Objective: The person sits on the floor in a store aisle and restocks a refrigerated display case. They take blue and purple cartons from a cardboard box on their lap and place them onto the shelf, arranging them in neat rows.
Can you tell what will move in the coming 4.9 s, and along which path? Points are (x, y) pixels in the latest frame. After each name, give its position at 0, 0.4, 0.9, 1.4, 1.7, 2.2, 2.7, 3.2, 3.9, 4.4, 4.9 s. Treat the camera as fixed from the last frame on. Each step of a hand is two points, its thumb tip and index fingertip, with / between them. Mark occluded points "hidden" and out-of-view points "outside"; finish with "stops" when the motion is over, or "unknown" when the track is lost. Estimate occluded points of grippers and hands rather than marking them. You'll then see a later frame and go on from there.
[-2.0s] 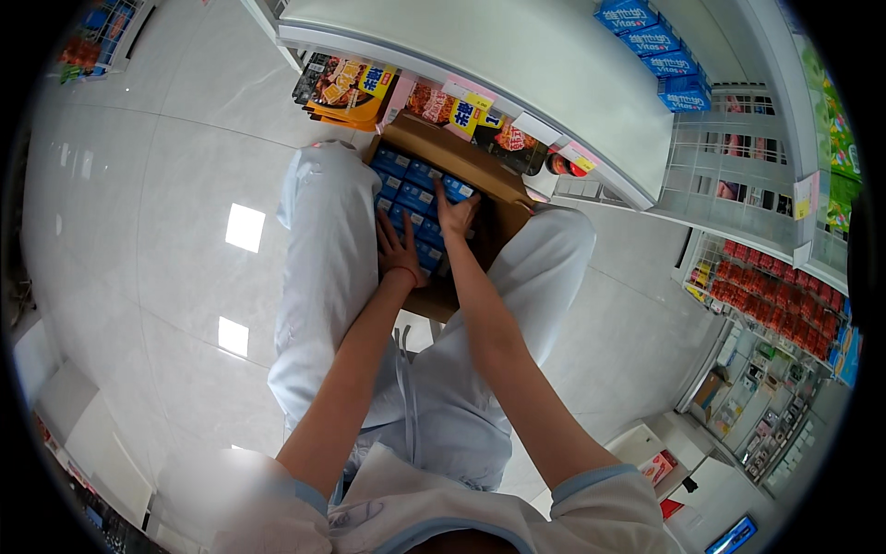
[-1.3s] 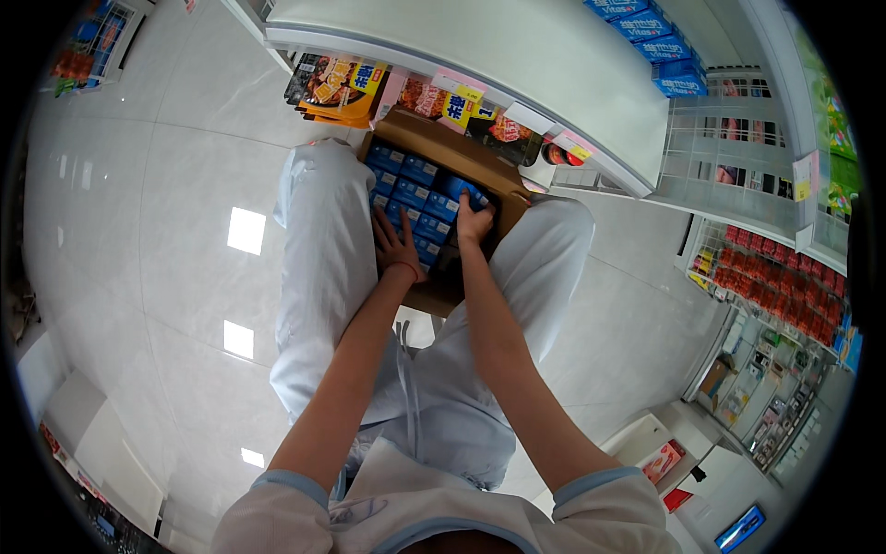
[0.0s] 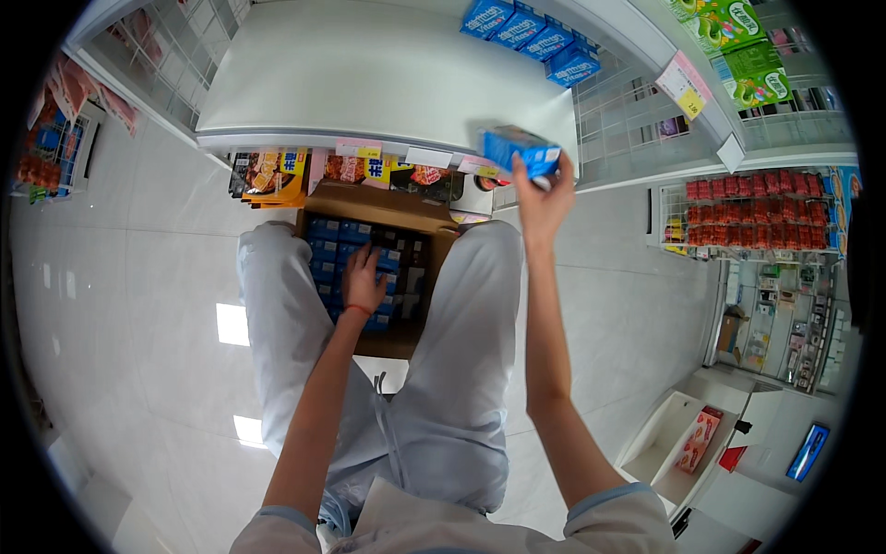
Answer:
blue Vitasoy carton: (521, 151) (537, 115) (528, 79) (535, 52) (538, 52) (539, 50) (531, 54) stops
blue Vitasoy carton: hidden hidden hidden hidden hidden (377, 248) (399, 245) (401, 267) (507, 107) (504, 98) (503, 64)
left hand: (384, 275)/(381, 250) (378, 278)/(390, 255) (379, 269)/(389, 252) (377, 265)/(388, 247) (376, 265)/(388, 248) (374, 263)/(381, 243) (385, 260)/(391, 234) (394, 275)/(398, 245) (385, 310)/(389, 271) stops
right hand: (516, 161)/(552, 151) (536, 121)/(568, 104) (532, 86)/(562, 67) (536, 55)/(564, 45) (536, 51)/(565, 41) (535, 51)/(571, 37) (543, 61)/(562, 50) (402, 283)/(410, 247) (514, 116)/(531, 101) (532, 96)/(531, 88) (523, 65)/(528, 53)

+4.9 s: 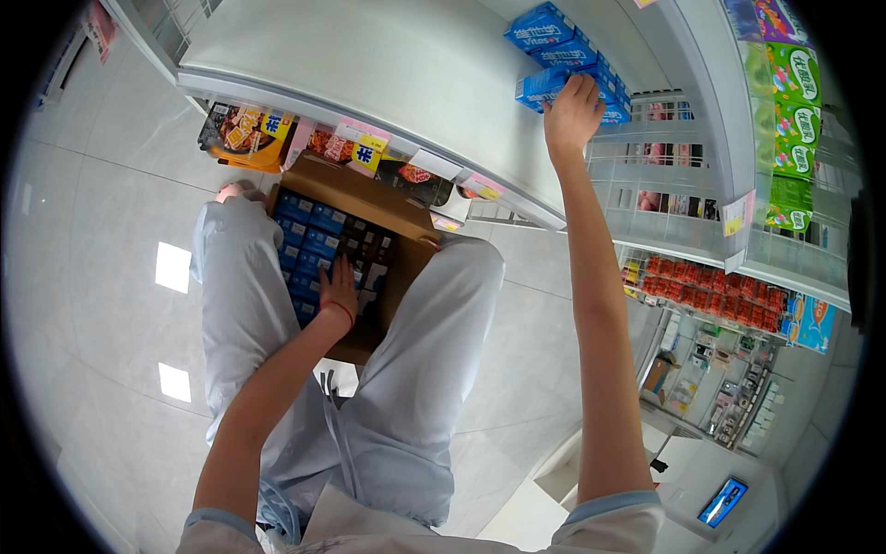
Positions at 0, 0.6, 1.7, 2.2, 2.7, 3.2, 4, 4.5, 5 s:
blue Vitasoy carton: (545, 89) (558, 68) (567, 76) stops
blue Vitasoy carton: hidden hidden (372, 267) (386, 257) (525, 165) (513, 104) (528, 54) (531, 43) (540, 57)
left hand: (345, 300)/(350, 265) (350, 292)/(349, 266) (352, 269)/(365, 249) (364, 267)/(361, 217) (344, 313)/(352, 288) (340, 310)/(346, 287) (341, 298)/(341, 292) (338, 301)/(341, 293) (338, 289)/(340, 278)
right hand: (561, 94)/(573, 85) (557, 73)/(586, 57) (396, 259)/(405, 217) (382, 266)/(402, 249) (524, 183)/(558, 166) (520, 127)/(546, 83) (521, 66)/(559, 35) (525, 56)/(560, 26) (363, 283)/(373, 250)

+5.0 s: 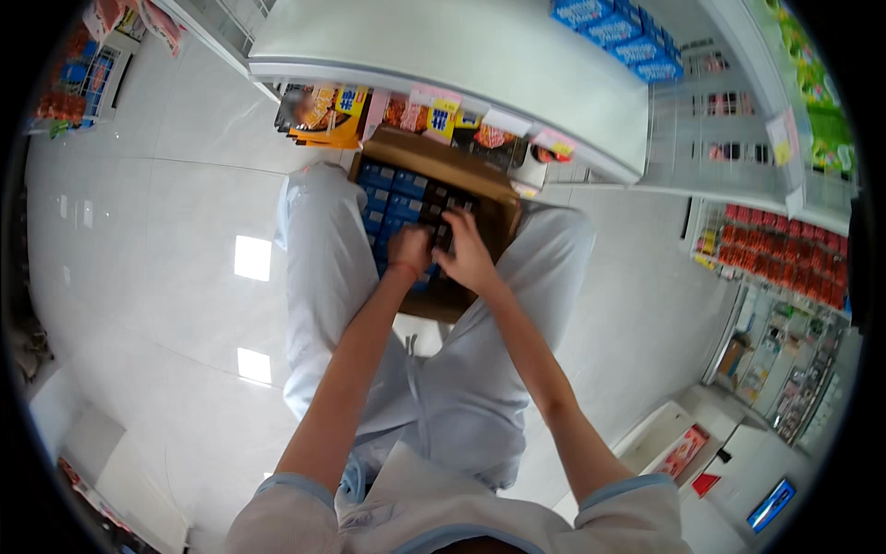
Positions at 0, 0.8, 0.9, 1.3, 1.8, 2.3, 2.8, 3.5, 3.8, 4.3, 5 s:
blue Vitasoy carton: hidden (421, 254) (421, 254) (422, 251) (424, 243) (426, 240) (440, 230) (452, 255) (460, 254) (624, 126) (641, 108)
blue Vitasoy carton: hidden hidden hidden (414, 265) (416, 259) (418, 257) (430, 245) (436, 277) (435, 275) (438, 266) (439, 274)
left hand: (419, 253)/(421, 242) (413, 281)/(407, 278) (413, 281)/(407, 279) (413, 273)/(402, 267) (412, 273)/(403, 270) (412, 273)/(402, 265) (402, 253)/(393, 253) (421, 228)/(446, 227) (425, 231)/(443, 226) (415, 228)/(434, 223) (419, 234)/(435, 234)
right hand: (444, 242)/(451, 210) (416, 281)/(433, 249) (413, 283)/(429, 257) (414, 278)/(430, 257) (413, 270)/(438, 228) (425, 264)/(428, 222) (435, 257)/(450, 223) (444, 292)/(473, 249) (448, 274)/(482, 245) (613, 129)/(658, 121) (639, 115)/(670, 109)

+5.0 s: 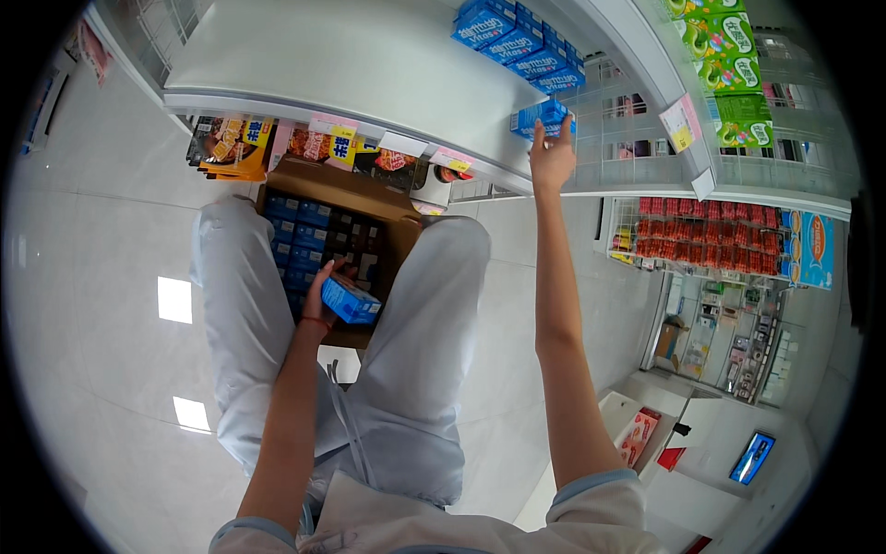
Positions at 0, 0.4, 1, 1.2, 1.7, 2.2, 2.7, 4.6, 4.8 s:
blue Vitasoy carton: (540, 119) (546, 100) (552, 88) stops
blue Vitasoy carton: (350, 301) (347, 302) (347, 302) (345, 302) (346, 303) (347, 304) (350, 285) (525, 94) (526, 83)
left hand: (326, 262)/(343, 261) (323, 264)/(339, 261) (323, 268)/(338, 266) (321, 269)/(335, 266) (321, 271)/(336, 268) (323, 271)/(338, 271) (318, 253)/(338, 249) (320, 267)/(325, 272) (317, 269)/(322, 273)
right hand: (539, 126)/(570, 117) (549, 103)/(573, 99) (558, 89)/(579, 87) (557, 88)/(577, 86) (557, 89)/(580, 88) (556, 87)/(578, 87) (426, 216)/(442, 193) (525, 95)/(557, 87) (526, 84)/(556, 77)

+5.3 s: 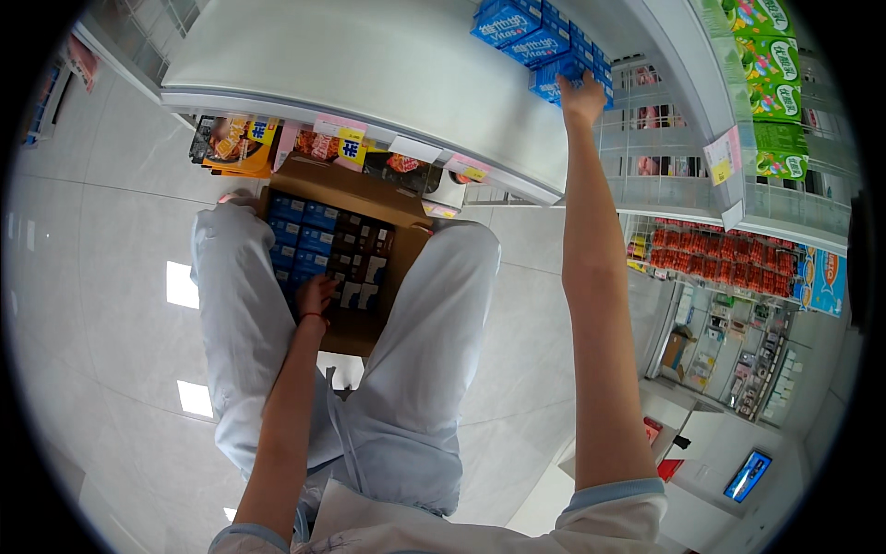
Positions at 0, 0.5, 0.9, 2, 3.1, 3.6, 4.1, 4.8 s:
blue Vitasoy carton: hidden hidden (312, 237) (319, 227) (340, 269) (337, 307) (337, 311) (509, 95)
blue Vitasoy carton: hidden (321, 216) (328, 211) (334, 211) (369, 240) (362, 257) (344, 252) (350, 273)
left hand: (321, 272)/(328, 276) (317, 274)/(316, 272) (322, 253)/(301, 239) (323, 261)/(313, 241) (299, 247)/(310, 241) (312, 243)/(345, 238) (292, 252)/(333, 241) (303, 260)/(345, 252)
right hand: (556, 78)/(585, 75) (489, 128)/(507, 114) (315, 221)/(356, 210) (313, 216)/(359, 214) (367, 251)/(385, 250) (347, 279)/(388, 250) (350, 307)/(387, 275) (516, 92)/(548, 105)

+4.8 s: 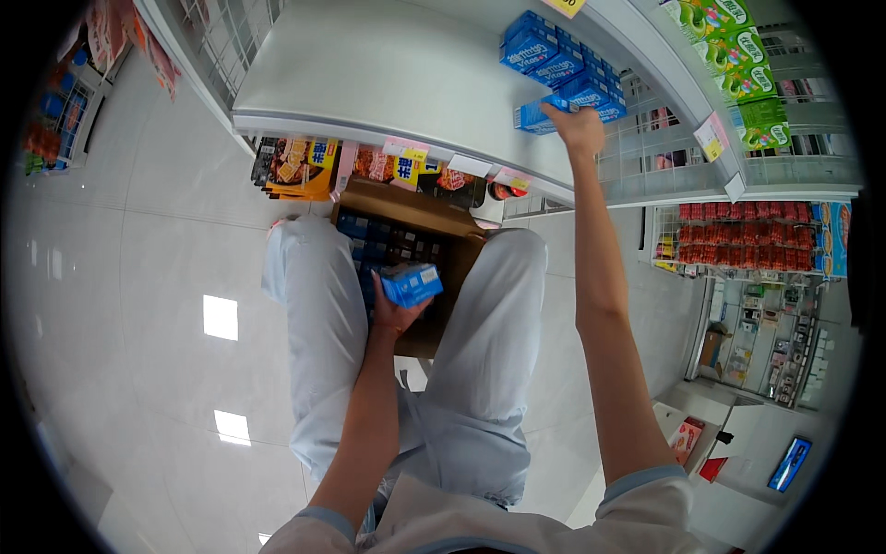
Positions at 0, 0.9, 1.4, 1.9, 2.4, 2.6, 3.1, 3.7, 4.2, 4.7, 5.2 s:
blue Vitasoy carton: (543, 114) (545, 96) (551, 76) (557, 82) (557, 82) (557, 82) (557, 82) (557, 82) hidden hidden hidden
blue Vitasoy carton: (410, 284) (412, 289) (412, 294) (415, 291) (418, 291) (409, 293) (451, 253) (523, 94) (518, 79) (523, 67) (523, 66)
left hand: (367, 272)/(405, 264) (374, 273)/(412, 272) (373, 277)/(412, 279) (376, 276)/(414, 276) (373, 273)/(410, 273) (364, 278)/(406, 269) (373, 261)/(402, 257) (373, 270)/(386, 269) (375, 272)/(386, 272) (376, 272)/(387, 271) (386, 276)/(383, 275)
right hand: (544, 110)/(571, 119) (563, 84)/(535, 98) (569, 68)/(545, 77) (543, 146)/(525, 152) (428, 295)/(420, 286) (422, 300)/(403, 290) (472, 266)/(449, 247) (541, 83)/(516, 89) (536, 55)/(515, 71) (540, 46)/(520, 67) (543, 43)/(526, 62)

